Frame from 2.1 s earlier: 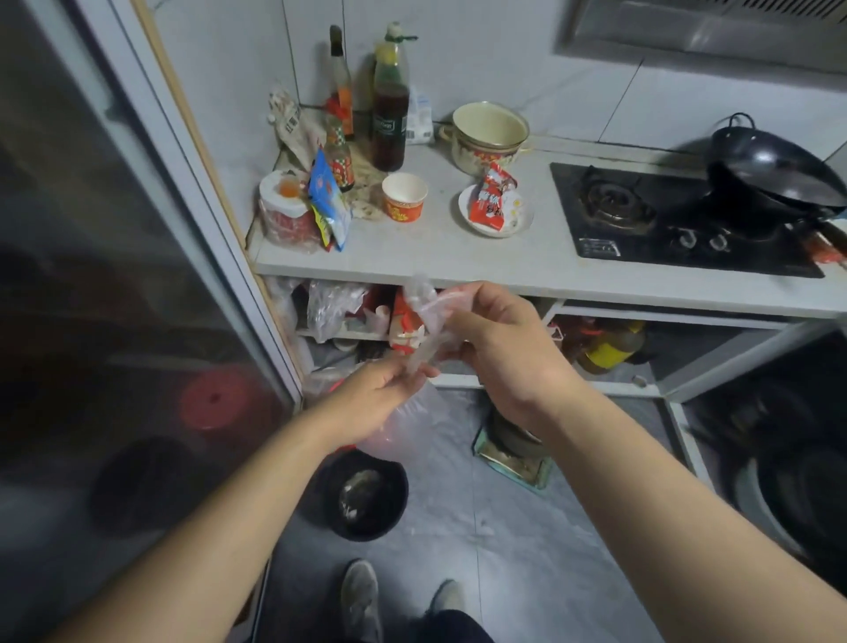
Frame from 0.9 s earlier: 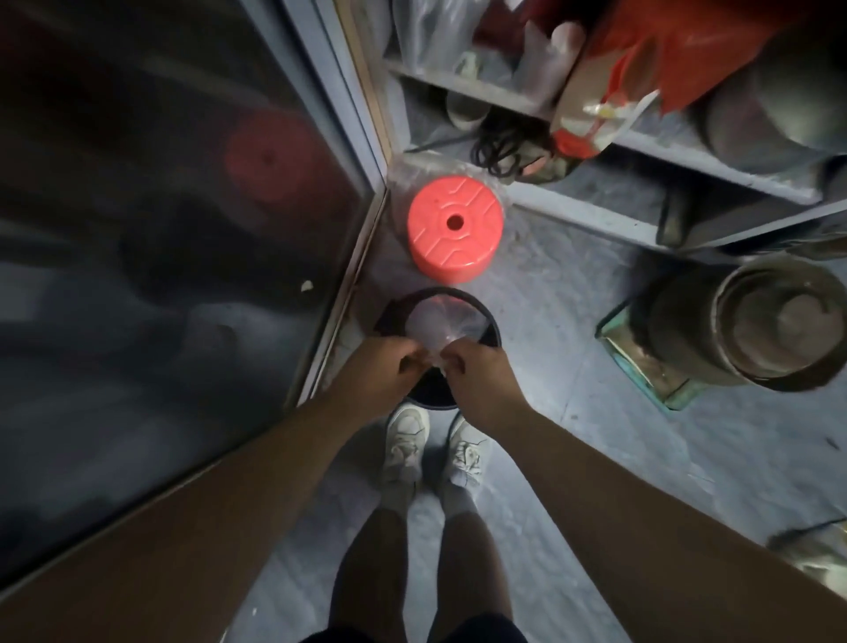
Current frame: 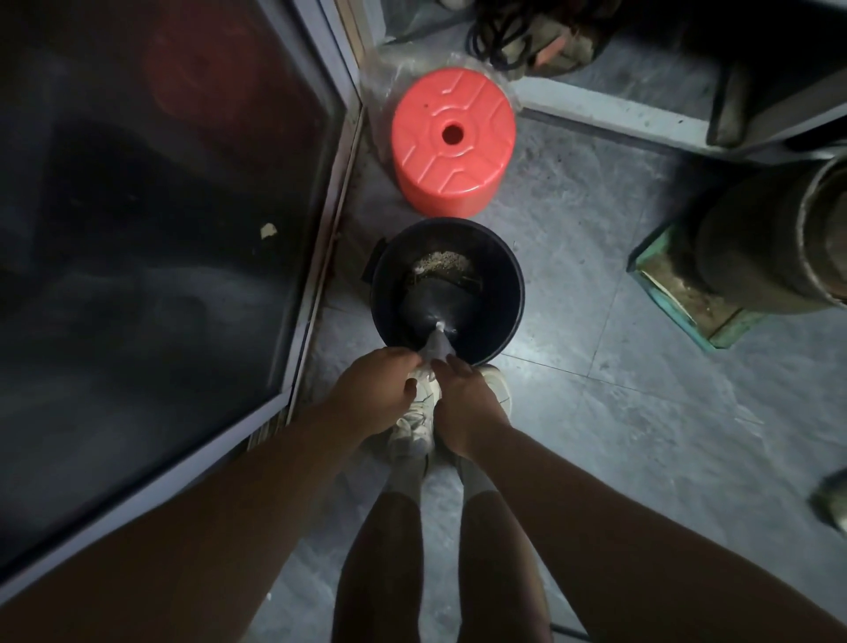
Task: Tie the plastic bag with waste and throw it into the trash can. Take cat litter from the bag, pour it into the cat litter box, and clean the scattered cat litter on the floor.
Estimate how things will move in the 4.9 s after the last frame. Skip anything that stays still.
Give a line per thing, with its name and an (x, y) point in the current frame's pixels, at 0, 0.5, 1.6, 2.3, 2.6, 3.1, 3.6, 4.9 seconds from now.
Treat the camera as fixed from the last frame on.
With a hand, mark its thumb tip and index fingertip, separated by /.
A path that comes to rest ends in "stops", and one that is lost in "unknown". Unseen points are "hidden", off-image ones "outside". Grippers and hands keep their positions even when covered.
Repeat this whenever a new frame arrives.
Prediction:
clear plastic waste bag: (437, 313) (474, 348) hidden hidden hidden hidden hidden hidden
left hand: (411, 379)/(414, 369) (452, 460)/(472, 393) unknown
right hand: (449, 409)/(433, 360) (526, 466)/(531, 399) unknown

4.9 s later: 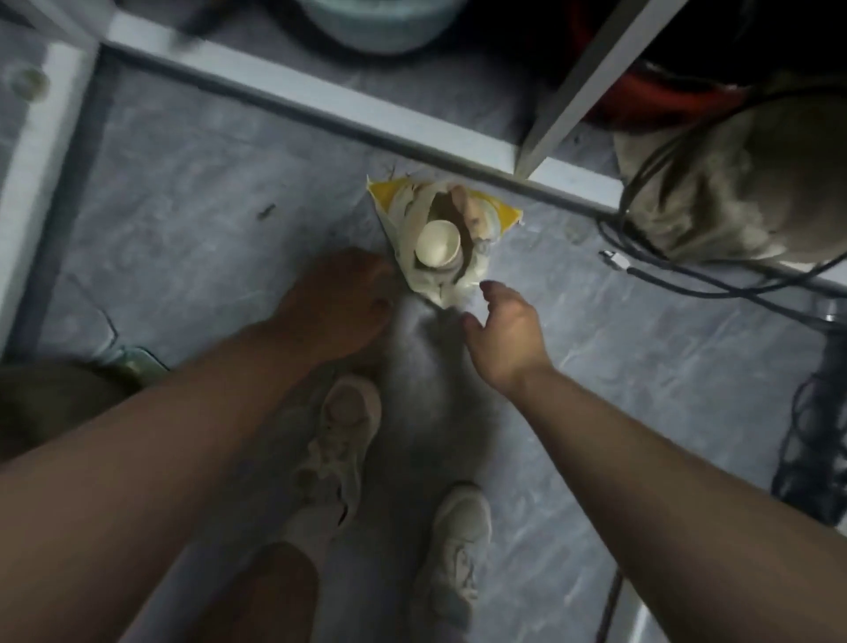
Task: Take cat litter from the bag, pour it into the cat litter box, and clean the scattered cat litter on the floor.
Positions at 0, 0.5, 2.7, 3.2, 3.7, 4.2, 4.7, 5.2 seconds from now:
white paper cup: (438, 244) (437, 244) (444, 216) (453, 247) (466, 285) (591, 426) (703, 543) outside
left hand: (389, 302)/(379, 274) (419, 291)/(415, 269) (416, 259)/(419, 246) (424, 271)/(416, 252) (455, 312)/(443, 266) (601, 456)/(607, 400) (694, 577)/(735, 537) outside
right hand: (469, 315)/(482, 295) (430, 274)/(448, 241) (426, 214)/(442, 216) unknown

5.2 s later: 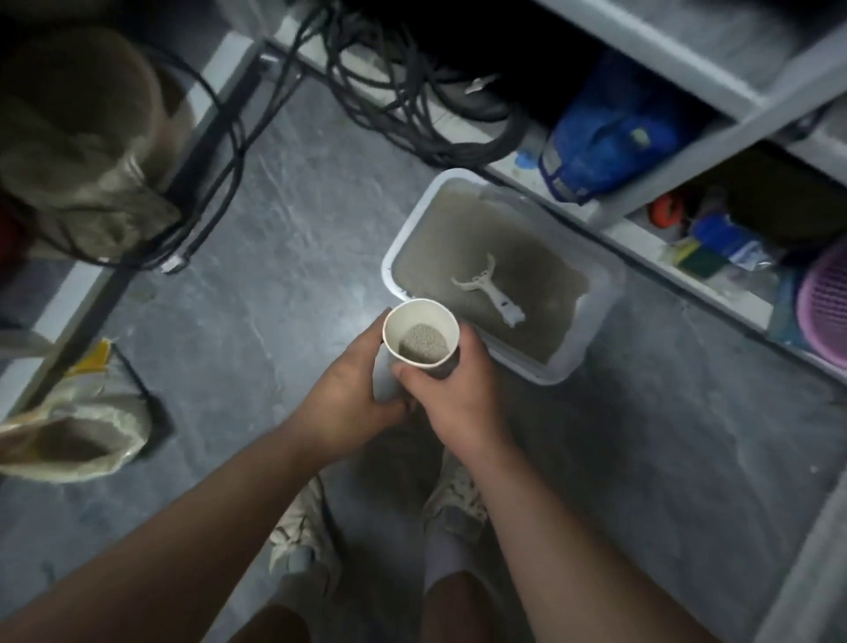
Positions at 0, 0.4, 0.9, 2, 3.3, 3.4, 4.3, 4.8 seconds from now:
white paper cup: (420, 337) (561, 324) (581, 324) (581, 328) (593, 320) (594, 319) (612, 308) (618, 298)
left hand: (402, 400)/(429, 320) (497, 361)/(494, 291) (519, 339)/(529, 299) (517, 341)/(533, 308) (496, 337)/(528, 312) (497, 336)/(529, 313) (493, 335)/(529, 312) (489, 335)/(529, 313)
right hand: (392, 367)/(430, 320) (531, 344)/(571, 323) (551, 324)/(585, 325) (557, 320)/(594, 332) (571, 312)/(610, 326) (570, 312)/(609, 325) (588, 308)/(631, 310) (597, 299)/(642, 298)

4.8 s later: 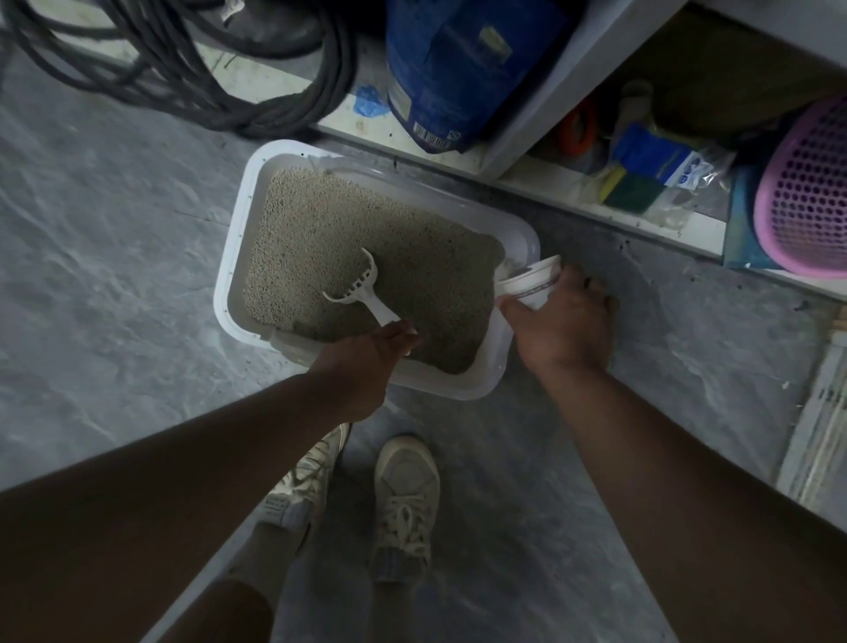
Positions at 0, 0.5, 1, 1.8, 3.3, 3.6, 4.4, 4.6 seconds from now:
white paper cup: (529, 284) (529, 297) (513, 314) (509, 330) (479, 363) (483, 358) (473, 358) (470, 361)
left hand: (374, 375)/(421, 327) (374, 376)/(421, 327) (373, 379)/(420, 331) (366, 375)/(418, 333) (377, 386)/(414, 336) (367, 411)/(410, 355) (318, 468)/(336, 393) (301, 483)/(311, 405)
right hand: (500, 295)/(560, 275) (499, 311)/(557, 289) (484, 332)/(539, 309) (487, 354)/(537, 324) (457, 392)/(503, 344) (452, 390)/(510, 344) (433, 390)/(493, 359) (425, 394)/(491, 360)

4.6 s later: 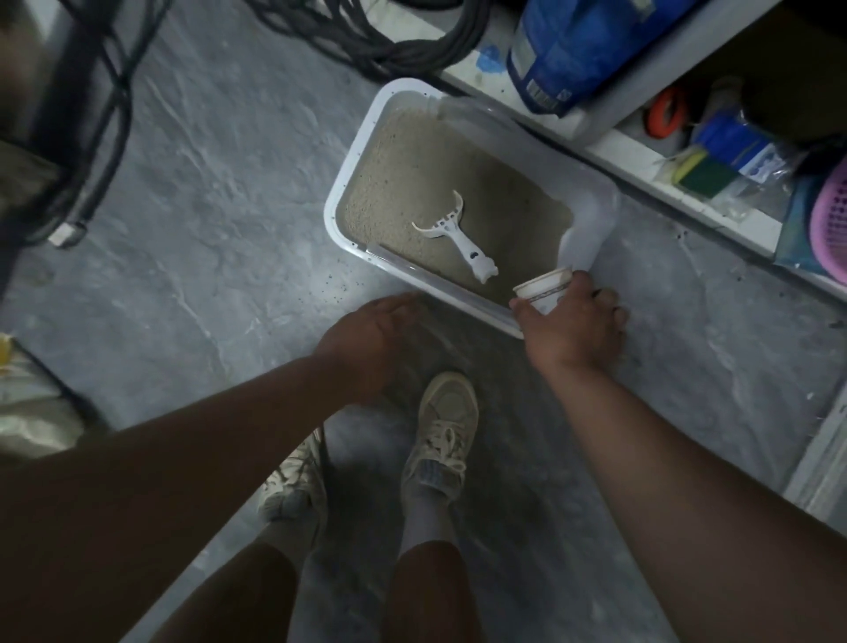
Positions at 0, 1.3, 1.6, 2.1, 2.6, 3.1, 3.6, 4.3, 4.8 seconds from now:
white paper cup: (545, 292) (71, 418) (35, 459) outside (7, 449) (7, 449) (7, 449) hidden hidden
left hand: (397, 355)/(416, 292) (63, 470)/(23, 449) outside/(1, 491) outside (41, 438)/(34, 450) (188, 382)/(180, 386) (270, 394)/(281, 399) (285, 337)/(310, 330) (285, 325)/(310, 320)
right hand: (514, 300)/(573, 283) (1, 484)/(8, 446) outside/(3, 452) outside/(11, 405) (64, 419)/(87, 390) (260, 398)/(264, 378) (388, 443)/(400, 426) (389, 373)/(397, 358) (357, 358)/(359, 348)

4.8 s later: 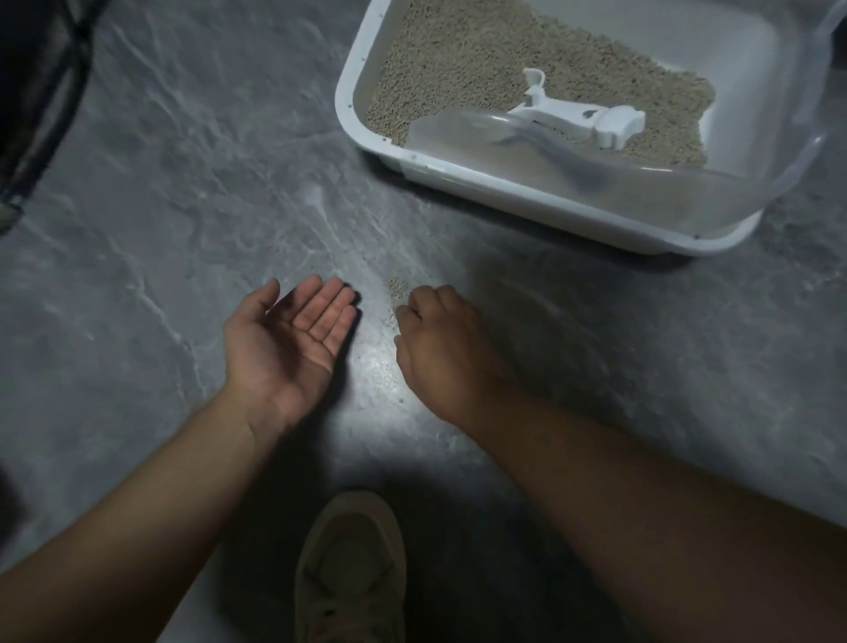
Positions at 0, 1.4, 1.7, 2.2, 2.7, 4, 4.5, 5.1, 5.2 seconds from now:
pinch of cat litter granules: (394, 290) (394, 290) (394, 290) (394, 290) (393, 290) (308, 321) (290, 315) (284, 322) (287, 322)
left hand: (286, 287)/(328, 283) (304, 278)/(343, 277) (308, 284)/(348, 283) (302, 275)/(341, 273) (301, 272)/(344, 270) (285, 269)/(340, 257) (270, 262)/(315, 248) (265, 270)/(311, 256) (268, 269)/(315, 257)
right hand: (408, 342)/(411, 329) (448, 326)/(437, 323) (415, 311)/(430, 318) (387, 309)/(428, 310) (395, 297)/(398, 278) (318, 311)/(321, 297) (429, 312)/(427, 311) (417, 295)/(419, 293) (389, 297)/(408, 290)

